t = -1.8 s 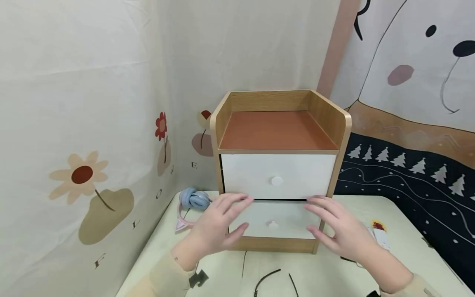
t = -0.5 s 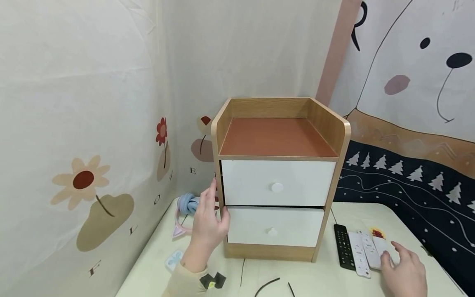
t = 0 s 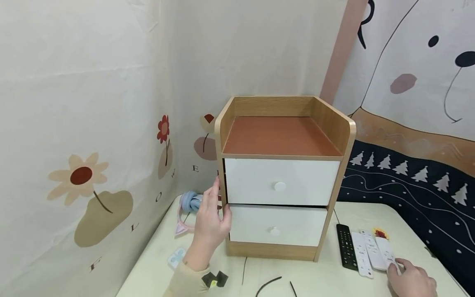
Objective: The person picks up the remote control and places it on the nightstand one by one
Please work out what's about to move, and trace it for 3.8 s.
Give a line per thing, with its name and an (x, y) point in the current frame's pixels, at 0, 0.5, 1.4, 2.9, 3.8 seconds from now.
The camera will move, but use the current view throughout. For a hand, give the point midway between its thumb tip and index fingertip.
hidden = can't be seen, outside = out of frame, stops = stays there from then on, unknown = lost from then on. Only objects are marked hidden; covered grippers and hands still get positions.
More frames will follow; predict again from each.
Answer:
white remote control: (388, 255) (388, 255) (390, 252) (367, 156) (332, 130)
right hand: (396, 269) (387, 265) (388, 262) (364, 164) (332, 139)

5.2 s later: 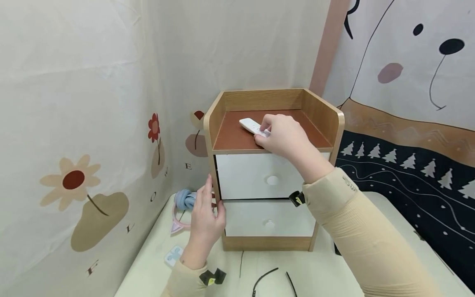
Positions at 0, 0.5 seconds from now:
right hand: (255, 134) (244, 130)

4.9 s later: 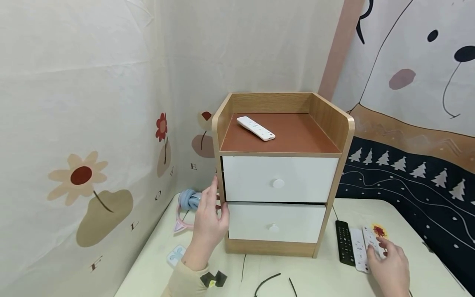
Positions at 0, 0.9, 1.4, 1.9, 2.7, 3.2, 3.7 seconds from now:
white remote control: (373, 243) (373, 246) (371, 236) (360, 212) (361, 171) (360, 146) (361, 120)
right hand: (371, 244) (370, 258) (369, 247) (360, 223) (357, 182) (355, 156) (359, 136)

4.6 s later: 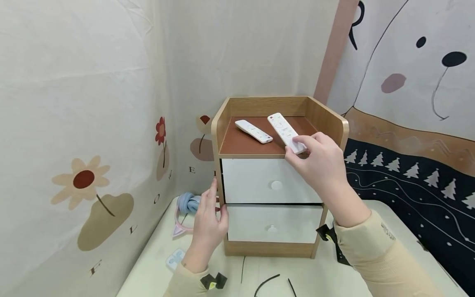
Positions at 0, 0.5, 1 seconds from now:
white remote control: (286, 134) (279, 134) (272, 128)
right hand: (287, 145) (277, 141) (269, 135)

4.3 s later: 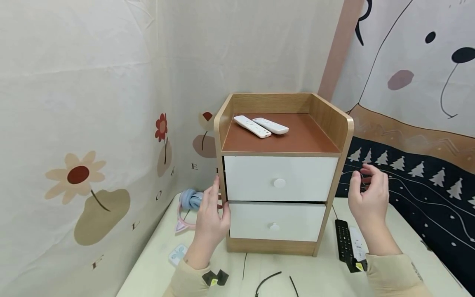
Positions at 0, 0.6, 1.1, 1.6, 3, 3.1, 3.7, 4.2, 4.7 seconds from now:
white remote control: (358, 246) (358, 246) (358, 246) (356, 243) (360, 245) (360, 245) (356, 231) (351, 213) (351, 187)
right hand: (357, 169) (358, 206) (360, 223) (359, 236) (356, 250) (356, 250) (351, 236) (345, 218) (343, 192)

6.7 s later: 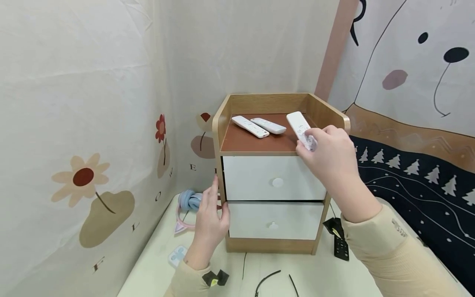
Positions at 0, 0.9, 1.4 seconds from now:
white remote control: (302, 131) (291, 130) (282, 125)
right hand: (298, 139) (286, 134) (279, 129)

